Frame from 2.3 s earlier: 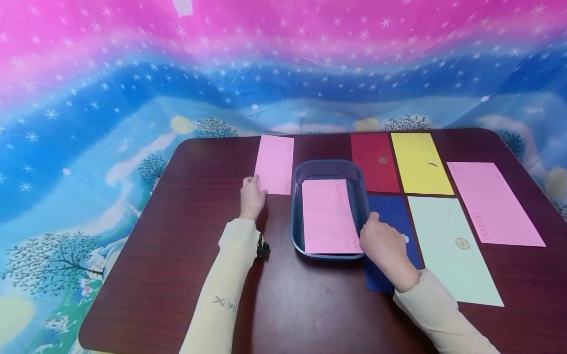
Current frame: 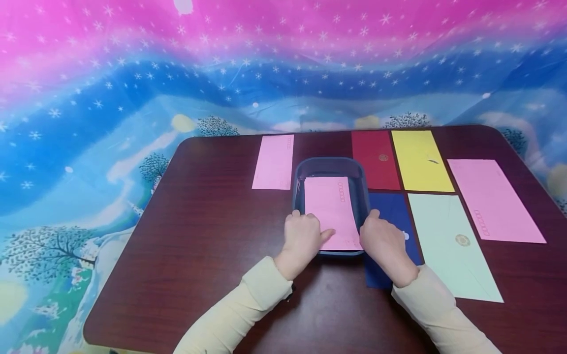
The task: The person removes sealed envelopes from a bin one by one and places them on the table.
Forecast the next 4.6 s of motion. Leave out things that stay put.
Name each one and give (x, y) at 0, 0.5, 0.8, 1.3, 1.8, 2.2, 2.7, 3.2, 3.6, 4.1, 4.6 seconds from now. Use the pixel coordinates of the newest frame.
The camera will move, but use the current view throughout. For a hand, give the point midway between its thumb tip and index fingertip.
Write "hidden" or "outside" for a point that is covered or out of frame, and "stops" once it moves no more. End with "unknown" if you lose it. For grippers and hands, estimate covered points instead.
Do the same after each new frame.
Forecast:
pink envelope: (330, 211) (331, 208) (332, 207) (327, 198) (281, 192) (252, 209) (259, 227) (264, 230) stops
left hand: (324, 233) (320, 219) (316, 211) (305, 206) (259, 205) (231, 220) (241, 236) (247, 242) (248, 244) (248, 244) (261, 233)

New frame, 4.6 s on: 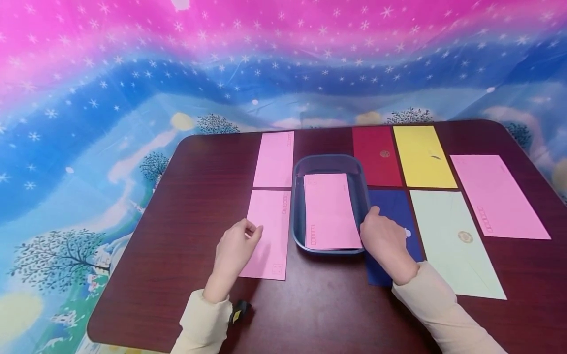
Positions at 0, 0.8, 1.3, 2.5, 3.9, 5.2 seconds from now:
pink envelope: (330, 209) (330, 209) (328, 210) (330, 211) (332, 200) (234, 165)
left hand: (262, 232) (316, 226) (324, 232) (318, 232) (319, 215) (218, 178)

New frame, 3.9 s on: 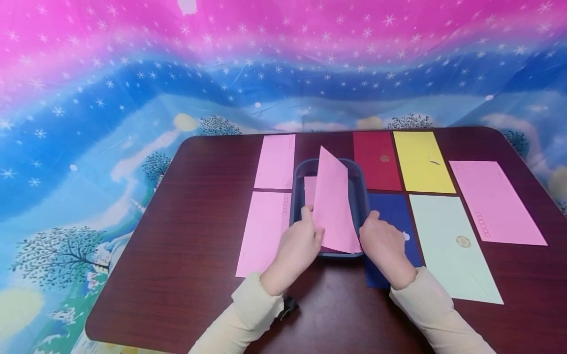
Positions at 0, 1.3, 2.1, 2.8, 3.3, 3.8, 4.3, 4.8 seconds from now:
pink envelope: (333, 202) (237, 166) (239, 166) (240, 162) stops
left hand: (320, 217) (220, 179) (228, 187) (237, 184) (239, 183) (238, 182) (244, 176) (312, 210)

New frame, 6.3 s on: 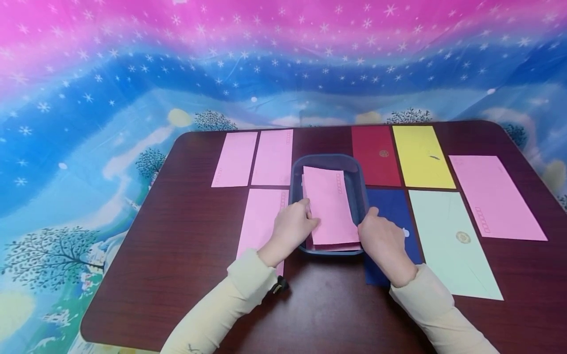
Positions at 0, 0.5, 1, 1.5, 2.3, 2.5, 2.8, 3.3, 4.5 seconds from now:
pink envelope: (330, 205) (329, 201) (302, 193) (242, 205) (213, 229) (215, 230) (217, 229) stops
left hand: (318, 216) (312, 205) (279, 204) (221, 220) (190, 243) (194, 245) stops

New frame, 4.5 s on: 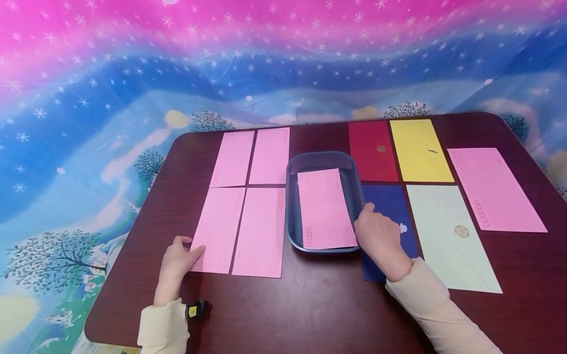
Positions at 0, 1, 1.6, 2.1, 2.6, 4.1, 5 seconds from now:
pink envelope: (324, 207) (324, 207) (321, 209) (320, 208) (320, 204) (288, 188) (197, 177)
left hand: (196, 246) (299, 208) (314, 225) (309, 225) (314, 214) (270, 206) (177, 202)

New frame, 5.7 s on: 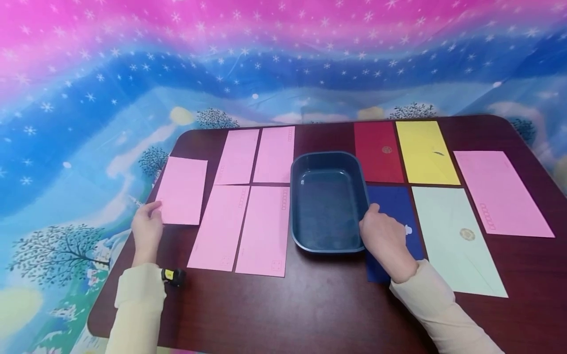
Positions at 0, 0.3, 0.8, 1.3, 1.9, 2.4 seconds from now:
left hand: (158, 206) (170, 208) (180, 210) stops

